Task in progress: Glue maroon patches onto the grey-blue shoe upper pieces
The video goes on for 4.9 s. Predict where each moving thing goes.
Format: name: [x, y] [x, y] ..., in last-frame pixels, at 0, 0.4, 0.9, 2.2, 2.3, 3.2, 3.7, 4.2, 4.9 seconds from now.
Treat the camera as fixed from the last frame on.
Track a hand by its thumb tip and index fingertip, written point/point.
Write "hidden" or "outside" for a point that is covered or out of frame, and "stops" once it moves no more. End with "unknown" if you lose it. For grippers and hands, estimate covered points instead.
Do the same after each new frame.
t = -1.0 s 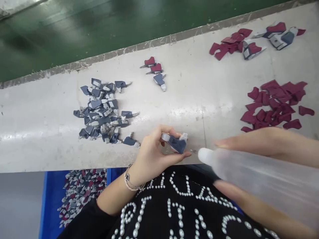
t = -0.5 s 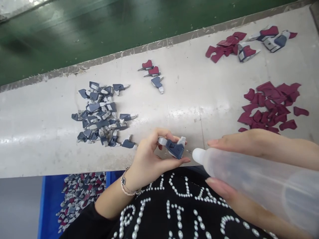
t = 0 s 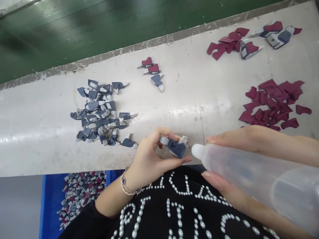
clear plastic glue bottle: hidden hidden hidden [200, 118] [187, 110] stops
grey-blue shoe upper piece: [174, 146] [177, 147] [177, 147] [161, 144] [158, 141] [178, 139] [183, 141] [182, 141] [186, 154]
maroon patch: hidden hidden hidden hidden hidden [221, 127] [189, 149] [186, 143] [190, 159]
left hand: [191, 163]/[176, 140] [191, 164]/[178, 141] [192, 163]/[179, 140] [175, 160]/[159, 138] [172, 154]/[159, 136] [191, 153]/[179, 138] [189, 149]/[183, 141] [189, 151]/[184, 141] [197, 170]/[188, 156]
right hand: [206, 163]/[213, 151] [207, 165]/[212, 159] [207, 166]/[207, 158] [193, 126]/[191, 105] [182, 120]/[175, 106] [222, 128]/[221, 133] [195, 149]/[196, 151] [190, 144]/[197, 144] [198, 151]/[195, 159]

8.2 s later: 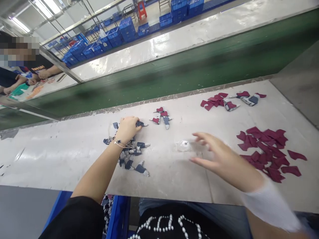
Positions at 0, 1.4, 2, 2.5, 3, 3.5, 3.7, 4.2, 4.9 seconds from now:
clear plastic glue bottle: [183, 146] hidden [226, 192] [223, 193] [224, 201] [223, 200] [223, 198] [225, 202] [231, 200]
grey-blue shoe upper piece: [140, 124] [173, 164] [178, 166] stops
left hand: [140, 125]/[140, 122] [192, 178]/[174, 161] [197, 189]/[179, 165] [197, 188]/[181, 167] [196, 187]/[181, 166] [195, 183]/[180, 166] [196, 184]/[179, 165] [194, 185]/[180, 165] [195, 182]/[178, 165]

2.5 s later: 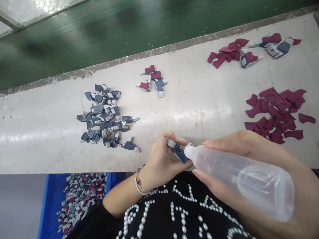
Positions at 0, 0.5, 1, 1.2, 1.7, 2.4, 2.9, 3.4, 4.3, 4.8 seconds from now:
clear plastic glue bottle: [242, 177] [239, 185] [242, 187] [244, 185] [246, 190] [255, 188] [275, 168] [294, 148] [198, 108] [198, 108]
grey-blue shoe upper piece: [179, 150] [179, 149] [179, 149] [179, 149] [179, 148] [179, 149] [180, 150] [167, 143] [162, 137] [172, 137]
left hand: [195, 163]/[178, 143] [195, 162]/[178, 143] [194, 159]/[177, 142] [195, 160]/[176, 141] [192, 160]/[176, 140] [194, 158]/[175, 141] [196, 159]/[176, 142] [184, 154]/[166, 137] [176, 144]/[160, 132] [184, 143]/[171, 131]
right hand: [196, 171]/[202, 157] [190, 172]/[198, 159] [192, 174]/[200, 161] [192, 173]/[200, 159] [197, 180]/[206, 170] [209, 175]/[215, 165] unknown

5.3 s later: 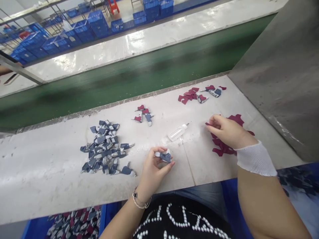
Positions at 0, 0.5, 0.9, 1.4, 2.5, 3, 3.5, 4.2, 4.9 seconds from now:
grey-blue shoe upper piece: [164, 157] [159, 158] [153, 159] [153, 159] hidden hidden [149, 191] [158, 211] [133, 145]
maroon patch: [209, 125] [161, 165] [151, 163] [155, 160] hidden hidden [149, 198] [141, 164] [136, 142]
left hand: [173, 162]/[164, 154] [170, 164]/[163, 157] [168, 165]/[160, 160] [171, 166]/[162, 162] unknown
right hand: [206, 128]/[210, 128] [173, 171]/[170, 164] [164, 164]/[167, 166] [165, 162]/[169, 164] unknown

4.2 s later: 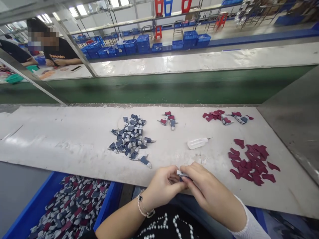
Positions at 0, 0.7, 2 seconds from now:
clear plastic glue bottle: [197, 143] [194, 143] [202, 173]
grey-blue shoe upper piece: [182, 175] [166, 132] [169, 121]
maroon patch: [172, 144] [168, 131] [169, 121]
left hand: [189, 184]/[182, 182] [169, 135]/[161, 136] [189, 161]/[192, 152]
right hand: [185, 176]/[183, 183] [202, 144]/[194, 137] [196, 177]/[193, 161]

